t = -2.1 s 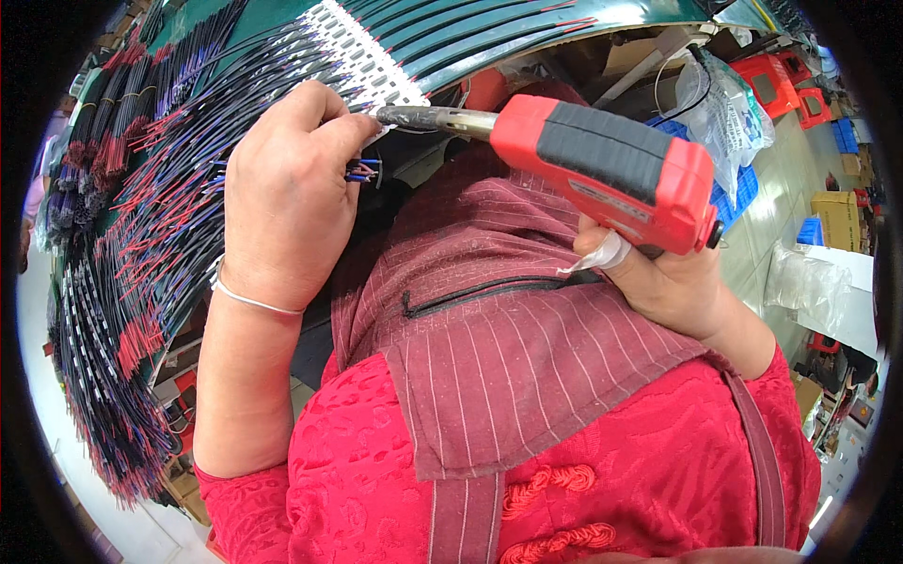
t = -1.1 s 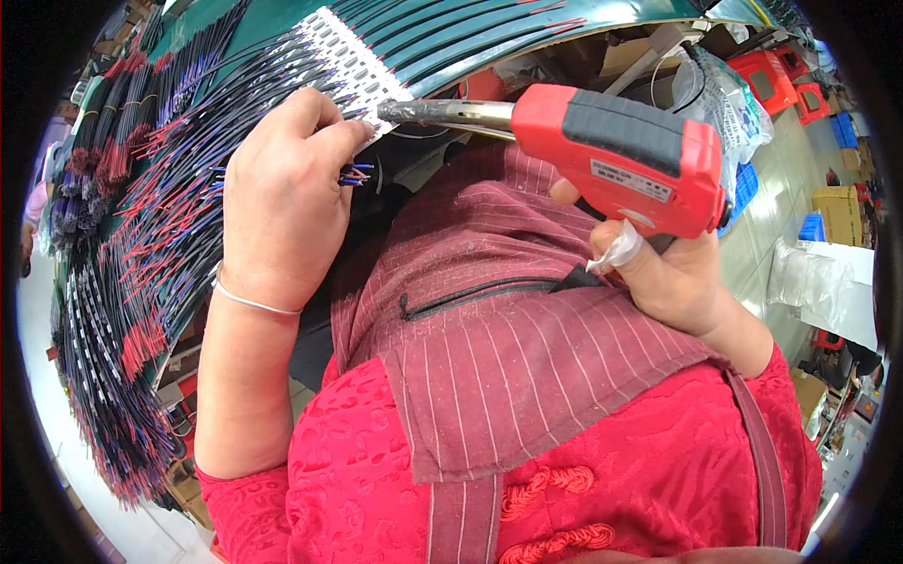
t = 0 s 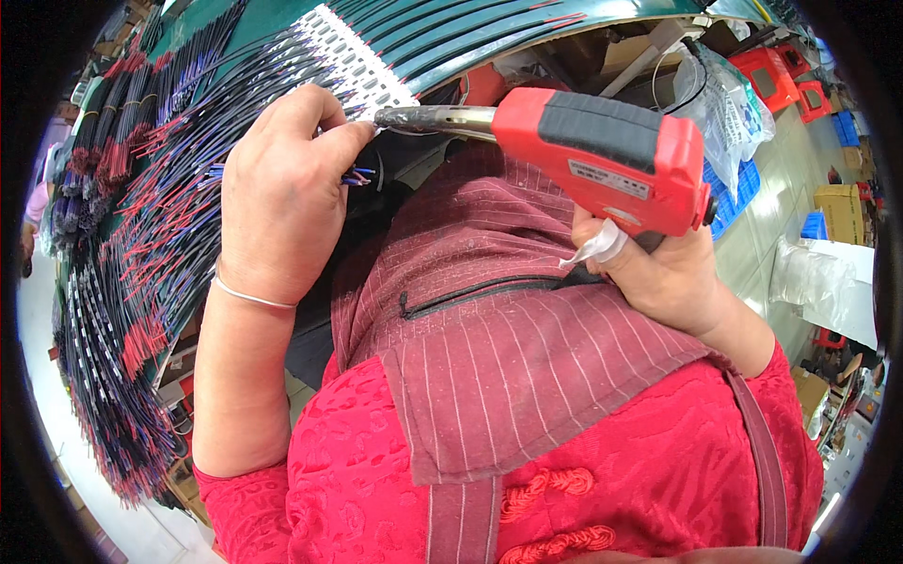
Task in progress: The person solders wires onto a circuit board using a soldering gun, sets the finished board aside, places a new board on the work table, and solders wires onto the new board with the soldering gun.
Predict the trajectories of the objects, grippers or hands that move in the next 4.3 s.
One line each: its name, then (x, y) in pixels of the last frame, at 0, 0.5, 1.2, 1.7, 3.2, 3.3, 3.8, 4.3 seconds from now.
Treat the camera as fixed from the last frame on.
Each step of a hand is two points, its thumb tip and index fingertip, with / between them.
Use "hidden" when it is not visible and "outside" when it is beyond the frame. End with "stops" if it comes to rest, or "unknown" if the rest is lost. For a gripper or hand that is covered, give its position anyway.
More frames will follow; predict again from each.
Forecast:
red soldering gun: (595, 155) (613, 151) (602, 154) (609, 150) outside outside outside outside
white circuit board with soldered wires: (268, 94) (268, 94) (268, 94) (268, 94) (268, 94) (268, 94) (268, 94) (249, 105)
bunch of blue-tipped black wires: (350, 176) (350, 173) (351, 168) hidden (141, 85) (152, 57) (216, 31) hidden
right hand: (585, 240)/(571, 183) (606, 235)/(593, 177) (592, 234)/(580, 183) (597, 232)/(583, 178) (605, 29)/(568, 23) (596, 10)/(560, 7) outside outside

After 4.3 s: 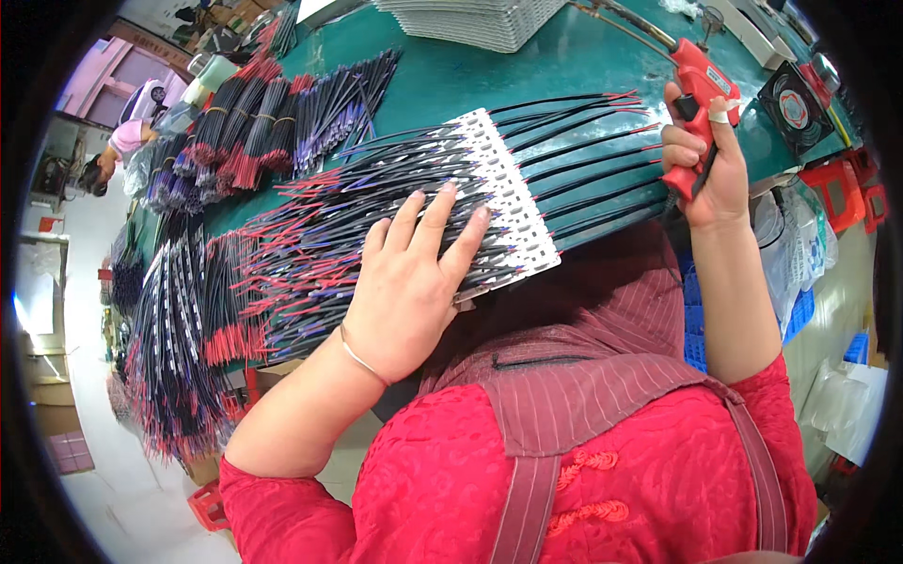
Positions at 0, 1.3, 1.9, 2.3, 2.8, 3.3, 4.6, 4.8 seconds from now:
red soldering gun: (701, 85) (698, 109) (718, 116) (705, 107) (705, 102) (705, 98) (725, 93) (717, 89)
white circuit board with soldered wires: (430, 211) (408, 242) (391, 257) (264, 213) (183, 214) (68, 249) hidden hidden
left hand: (455, 299)/(485, 210) (472, 344)/(501, 229) (405, 335)/(413, 264) (271, 246)/(252, 186) (132, 120)/(119, 88) unknown
right hand: (724, 106)/(682, 82) (717, 123)/(682, 95) (733, 124)/(700, 96) (721, 117)/(690, 87) (715, 111)/(688, 84) (713, 105)/(684, 80) (736, 111)/(710, 86) (730, 108)/(703, 87)

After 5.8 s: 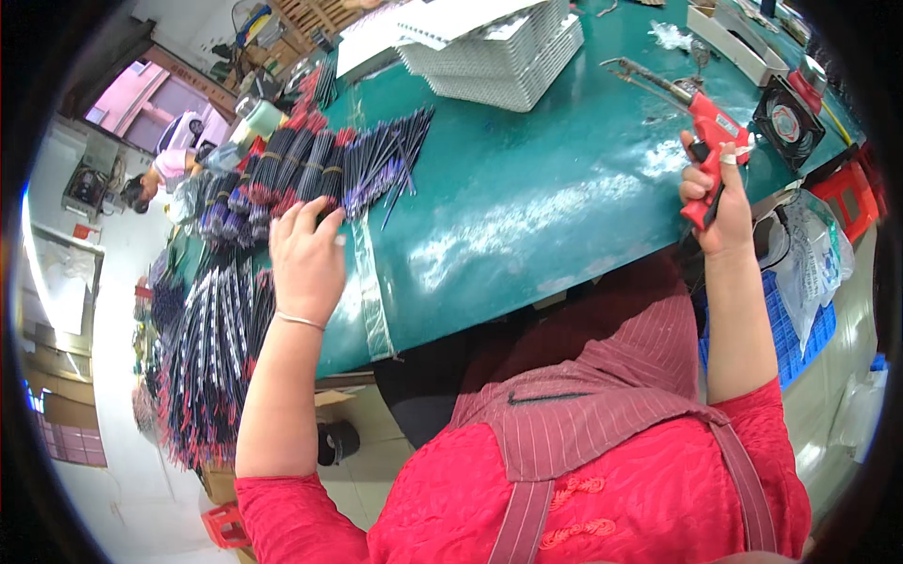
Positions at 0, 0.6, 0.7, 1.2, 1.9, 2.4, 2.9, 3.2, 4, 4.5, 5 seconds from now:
white circuit board panel: (466, 14) outside outside outside (484, 180) (533, 235) (529, 243) (535, 234) (529, 234) (532, 243) (532, 243)
left hand: (333, 238)/(338, 211) (461, 41)/(443, 13) (463, 38)/(448, 14) outside (289, 165)/(308, 150) (424, 184)/(436, 186) (532, 306)/(544, 245) (550, 297)/(550, 234) (533, 279)/(532, 228) (422, 165)/(384, 152) (407, 154)/(395, 143)
right hand: (731, 147)/(698, 127) (730, 148)/(697, 130) (729, 148)/(697, 130) (730, 143)/(697, 125) (740, 142)/(711, 118) (742, 140)/(706, 120) (742, 139)/(703, 121) (740, 144)/(708, 122) (734, 155)/(702, 138) stops

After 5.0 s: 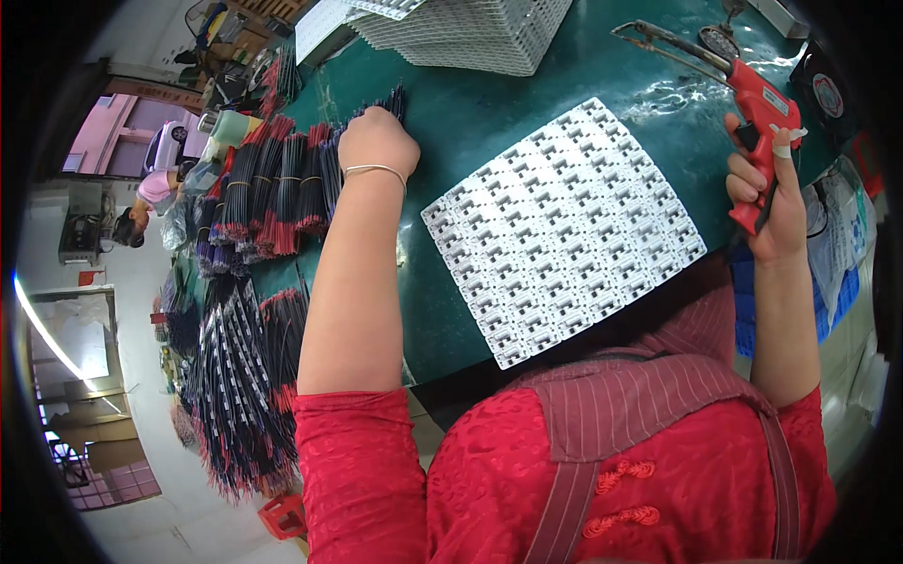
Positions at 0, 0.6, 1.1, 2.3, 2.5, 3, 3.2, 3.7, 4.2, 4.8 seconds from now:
red soldering gun: (761, 102) (760, 96) (759, 93) hidden hidden hidden (754, 201) (575, 180) (557, 164) (523, 212)
bunch of red-tipped black wires: hidden hidden (292, 318) (246, 316) (263, 345) (280, 337) (297, 316) (342, 274) (346, 252) (387, 257)
left hand: (391, 139)/(375, 128) (394, 165)/(360, 118) (317, 333)/(295, 330) (266, 313)/(262, 308) (261, 321)/(245, 315) (265, 316)/(263, 295) (302, 289)/(309, 268) (361, 239)/(378, 231) (361, 241)/(371, 217) (395, 248)/(416, 216)
right hand: (781, 133)/(740, 106) (776, 125)/(732, 98) (774, 119)/(737, 88) unknown

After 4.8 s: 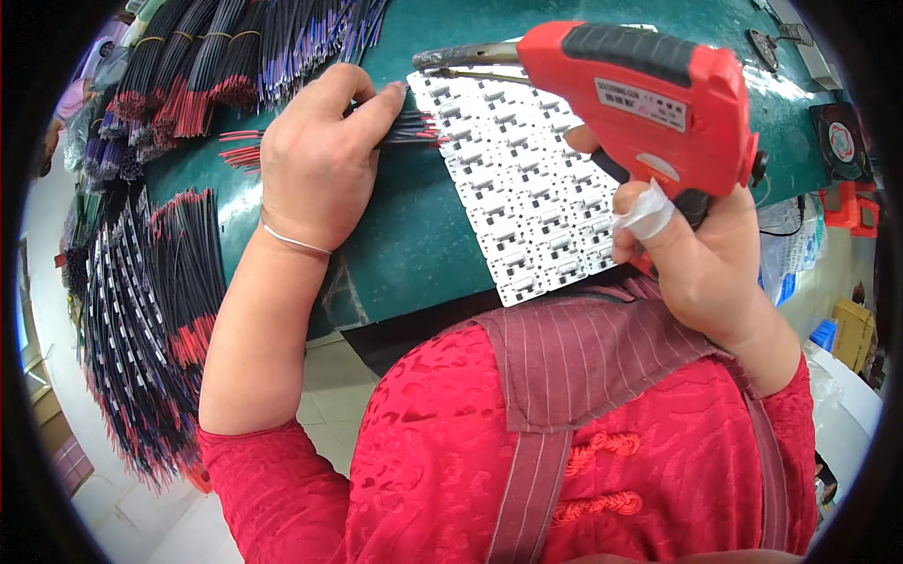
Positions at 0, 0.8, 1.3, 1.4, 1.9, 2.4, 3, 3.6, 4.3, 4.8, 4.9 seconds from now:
red soldering gun: (638, 102) (625, 105) (610, 107) (611, 108) (630, 104) (627, 104) (620, 106) (647, 99) (628, 110) (618, 106) (615, 106)
left hand: (352, 128)/(399, 83) (353, 124)/(400, 83) (354, 124)/(399, 83) (354, 123)/(400, 82) (370, 111)/(397, 93) (347, 120)/(397, 83) (362, 114)/(397, 90) (367, 112)/(399, 92) (349, 120)/(397, 83) (359, 119)/(400, 86) (361, 119)/(402, 86)
right hand: (636, 190)/(616, 148) (613, 199)/(597, 174) (601, 202)/(591, 175) (602, 196)/(591, 170) (617, 199)/(604, 162) (617, 202)/(606, 182) (612, 196)/(598, 160) (627, 194)/(613, 174) (625, 196)/(607, 186) (614, 193)/(594, 167) (611, 192)/(593, 174)

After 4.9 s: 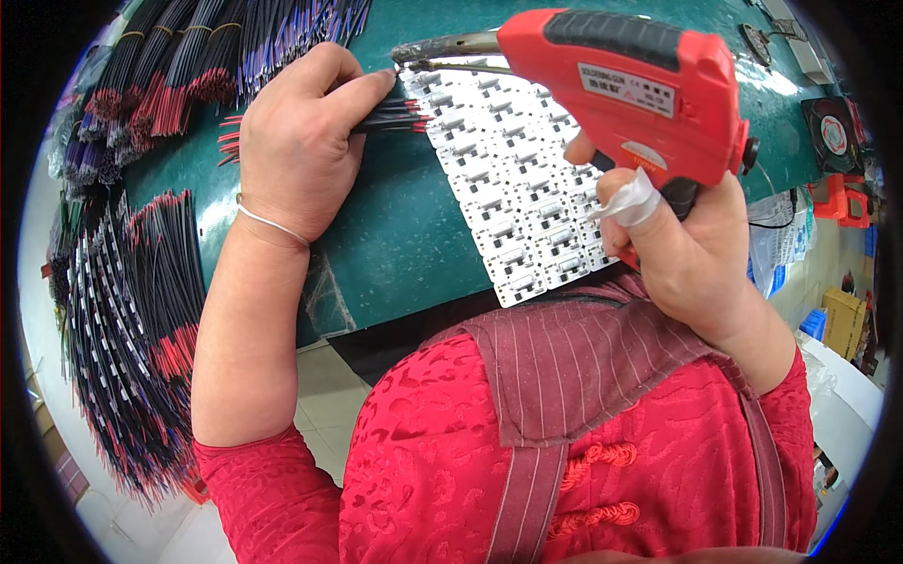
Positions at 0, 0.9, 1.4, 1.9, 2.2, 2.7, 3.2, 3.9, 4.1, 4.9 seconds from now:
red soldering gun: (622, 90) (651, 94) (642, 96) (641, 93) (645, 99) (640, 101) (626, 95) (637, 91) (639, 93) (646, 103)
right hand: (621, 181)/(598, 162) (637, 190)/(613, 157) (631, 193)/(608, 151) (630, 184)/(606, 140) (634, 190)/(612, 163) (630, 193)/(610, 164) (620, 188)/(596, 159) (630, 183)/(611, 135) (630, 185)/(606, 132) (631, 191)/(608, 140)

